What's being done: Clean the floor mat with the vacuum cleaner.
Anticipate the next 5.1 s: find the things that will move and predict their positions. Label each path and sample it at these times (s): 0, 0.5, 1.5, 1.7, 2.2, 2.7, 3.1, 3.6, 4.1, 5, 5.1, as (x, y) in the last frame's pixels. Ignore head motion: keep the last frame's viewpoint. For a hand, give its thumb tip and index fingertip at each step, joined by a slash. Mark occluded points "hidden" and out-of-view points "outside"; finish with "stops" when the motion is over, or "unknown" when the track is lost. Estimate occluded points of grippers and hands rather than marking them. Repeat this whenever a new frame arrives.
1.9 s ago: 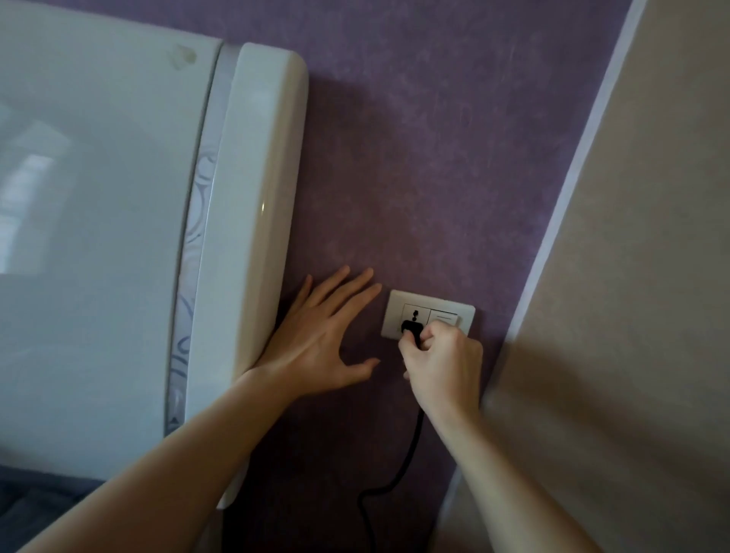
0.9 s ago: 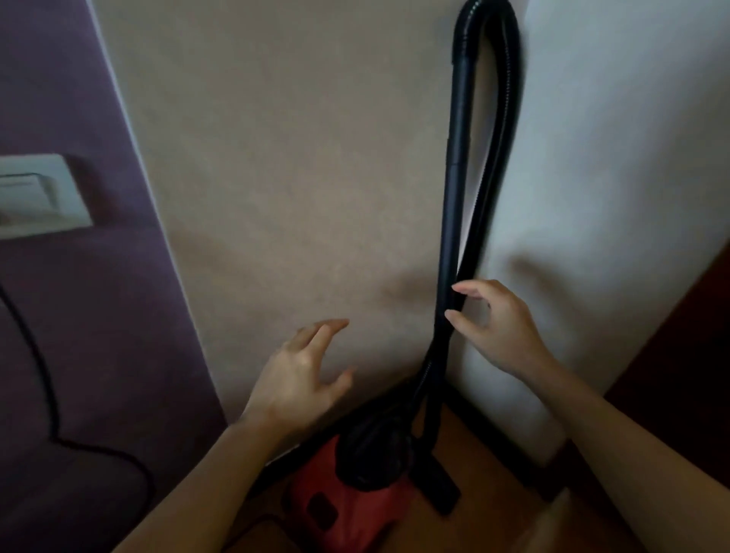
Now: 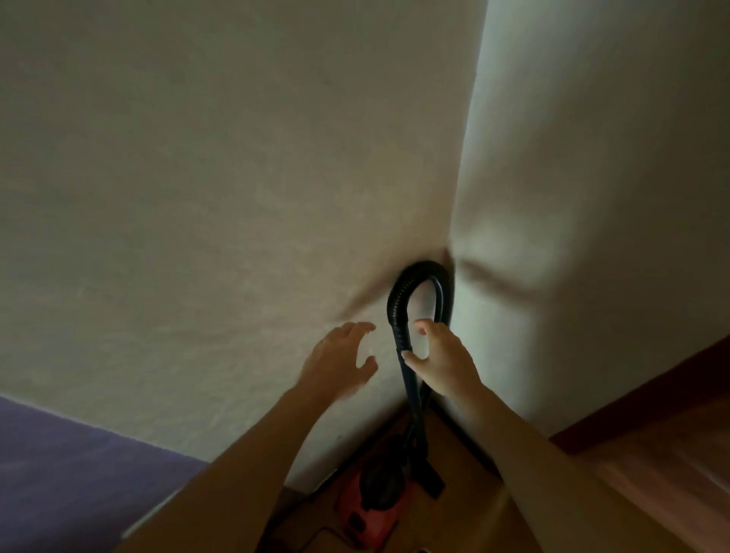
black vacuum wand with floor nozzle and hose: (411, 382) (413, 392) (519, 543) outside outside outside outside outside outside outside outside
left hand: (375, 354)/(374, 321) (396, 332)/(398, 300) (490, 472)/(534, 436) (537, 527)/(548, 483) outside outside outside outside outside outside/(367, 544) outside/(362, 550)
right hand: (404, 354)/(413, 327) (386, 334)/(398, 325) (495, 480)/(510, 467) (517, 530)/(529, 507) outside outside outside outside outside outside outside

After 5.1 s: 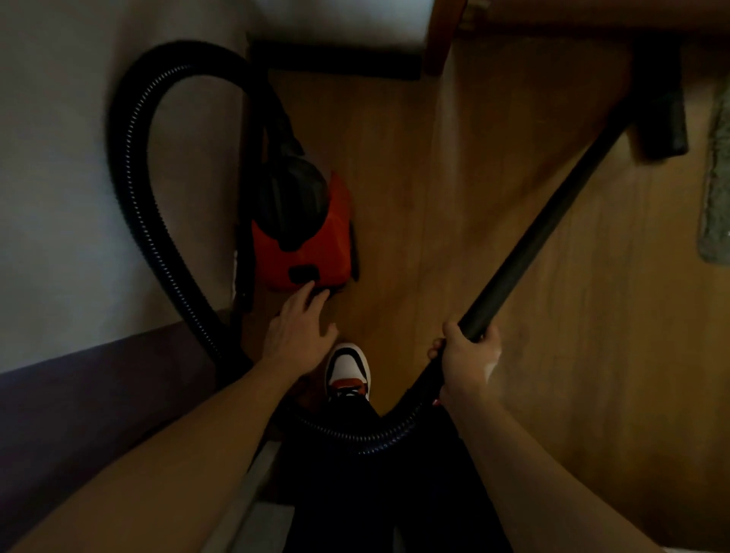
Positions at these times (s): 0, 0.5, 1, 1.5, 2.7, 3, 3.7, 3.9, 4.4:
black vacuum wand with floor nozzle and hose: (541, 229) (508, 248) (499, 258) (492, 258) (652, 246) outside outside outside (701, 225)
left hand: (334, 322)/(325, 287) (321, 342)/(324, 292) (321, 330)/(324, 275) (323, 336)/(323, 282) (608, 327)/(589, 316) (720, 309)/(718, 283) (698, 335)/(694, 283) (654, 322)/(651, 276) (606, 325)/(611, 275)
right hand: (448, 325)/(463, 317) (427, 329)/(444, 322) (426, 331)/(441, 324) (415, 340)/(429, 334) (523, 343)/(525, 344) (729, 325)/(676, 340) (675, 263)/(702, 264) (637, 251)/(652, 258) (594, 254)/(605, 257)

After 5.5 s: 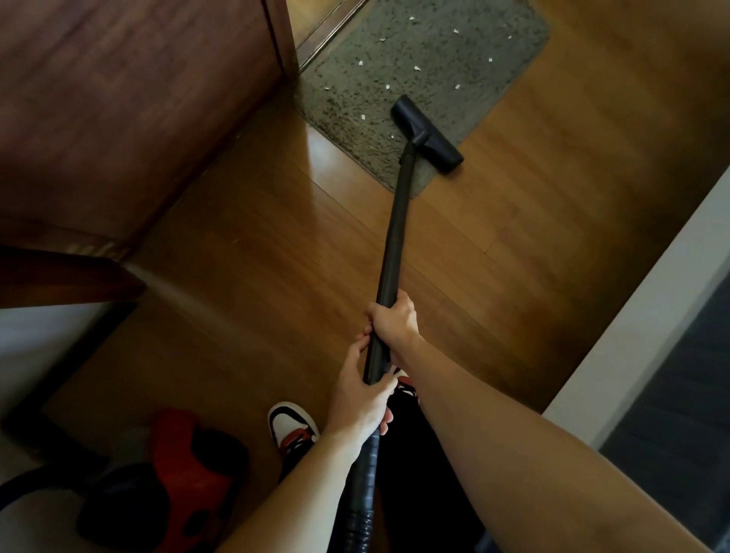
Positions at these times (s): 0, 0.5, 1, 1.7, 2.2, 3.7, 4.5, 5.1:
black vacuum wand with floor nozzle and hose: (392, 260) (366, 287) (324, 301) (361, 257) (393, 205) (325, 261) (391, 182) (337, 228)
left hand: (397, 372)/(379, 337) (365, 411)/(351, 371) (325, 442)/(306, 397) (375, 376)/(355, 341) (412, 316)/(392, 285) (335, 388)/(324, 371) (399, 290)/(397, 286) (345, 352)/(343, 349)
right hand: (370, 312)/(378, 301) (343, 341)/(354, 328) (306, 364)/(317, 348) (346, 314)/(355, 303) (377, 268)/(387, 256) (307, 338)/(320, 317) (372, 248)/(382, 232) (320, 302)/(332, 289)

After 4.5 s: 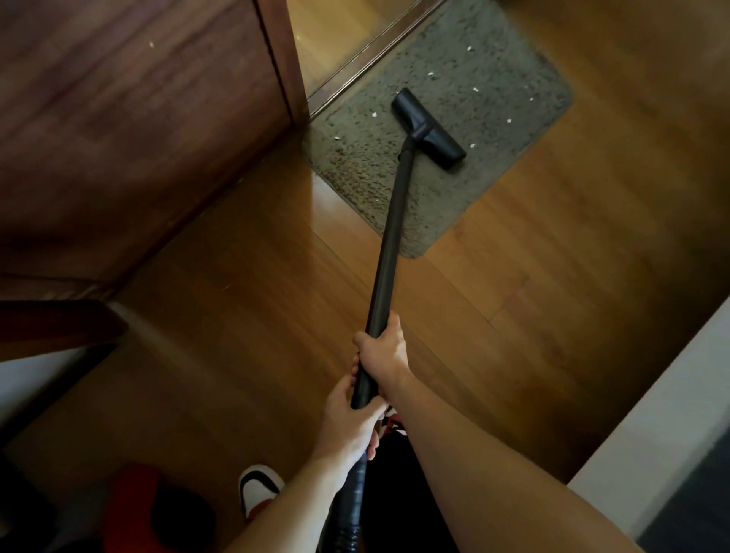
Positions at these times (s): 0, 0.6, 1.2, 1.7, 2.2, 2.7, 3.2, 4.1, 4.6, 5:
black vacuum wand with floor nozzle and hose: (387, 268) (323, 313) (265, 337) (305, 316) (354, 245) (376, 222) (304, 289) (308, 303) (336, 231) (369, 196)
left hand: (383, 399)/(381, 393) (315, 465)/(314, 460) (266, 498)/(263, 493) (324, 471)/(320, 461) (376, 370)/(374, 372) (401, 337)/(399, 343) (327, 417)/(323, 422) (322, 440)/(320, 445) (369, 346)/(366, 353) (390, 303)/(388, 312)
right hand: (360, 336)/(374, 315) (297, 392)/(313, 376) (243, 420)/(258, 396) (292, 402)/(301, 376) (339, 315)/(349, 297) (360, 291)/(371, 274) (290, 354)/(307, 333) (291, 373)/(307, 351) (325, 300)/(336, 282) (351, 262)/(363, 248)

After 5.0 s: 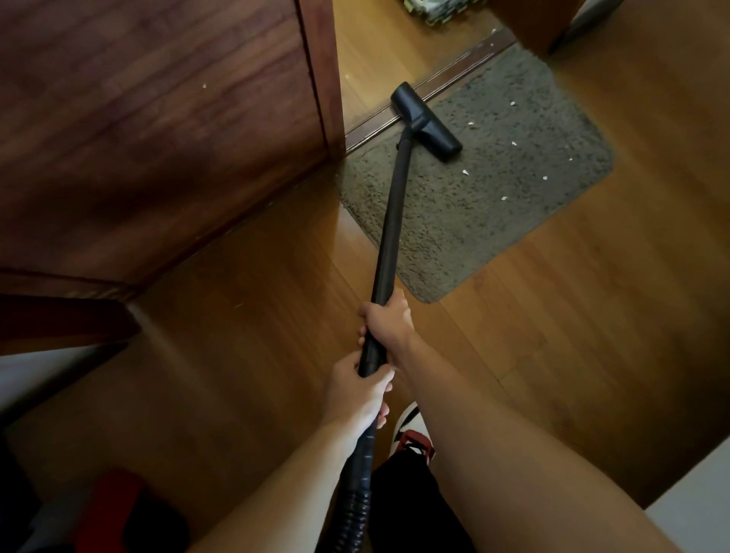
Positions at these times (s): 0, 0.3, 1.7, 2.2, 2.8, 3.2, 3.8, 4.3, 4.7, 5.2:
black vacuum wand with floor nozzle and hose: (389, 249) (393, 264) (414, 338) (472, 280) (454, 250) (392, 254) (408, 277) (474, 262) (521, 256) (484, 263)
left hand: (394, 364)/(391, 372) (399, 387)/(398, 396) (400, 487)/(397, 487) (464, 429)/(464, 426) (424, 372)/(418, 381) (332, 380)/(324, 391) (327, 408)/(318, 416) (419, 389)/(414, 402) (471, 366)/(465, 376) (432, 387)/(430, 383)
right hand: (362, 311)/(376, 297) (365, 331)/(379, 314) (379, 405)/(396, 380) (434, 353)/(448, 336) (406, 315)/(424, 307) (334, 321)/(355, 314) (354, 324)/(369, 320) (422, 317)/(436, 310) (469, 305)/(482, 298) (434, 318)/(448, 310)

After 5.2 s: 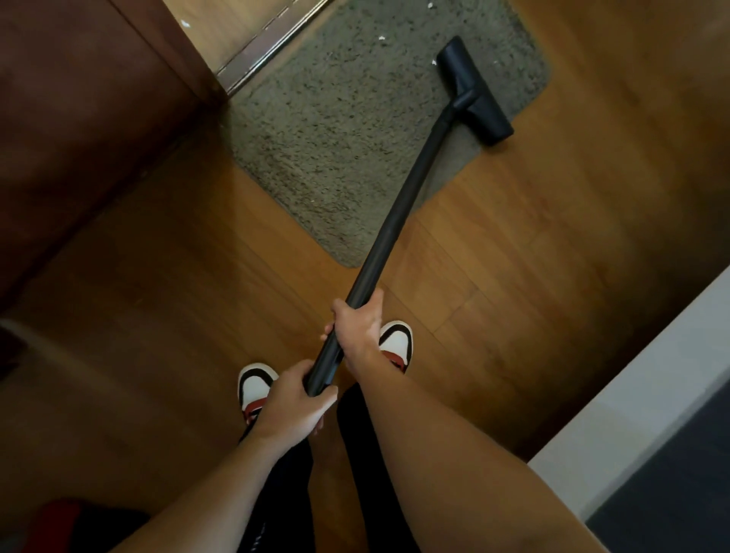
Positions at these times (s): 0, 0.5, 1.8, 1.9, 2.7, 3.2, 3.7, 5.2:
black vacuum wand with floor nozzle and hose: (388, 236) (314, 282) (405, 195) (413, 187) (354, 224) (273, 266) (281, 244) (420, 101)
left hand: (334, 388)/(332, 384) (256, 436)/(257, 420) (382, 339)/(379, 347) (389, 325)/(386, 333) (334, 369)/(329, 375) (250, 418)/(249, 421) (267, 396)/(259, 408) (413, 245)/(408, 253)
right hand: (339, 306)/(357, 291) (269, 345)/(288, 330) (368, 261)/(384, 245) (376, 249)/(394, 231) (320, 287)/(338, 270) (243, 327)/(263, 308) (255, 306)/(274, 286) (385, 175)/(401, 161)

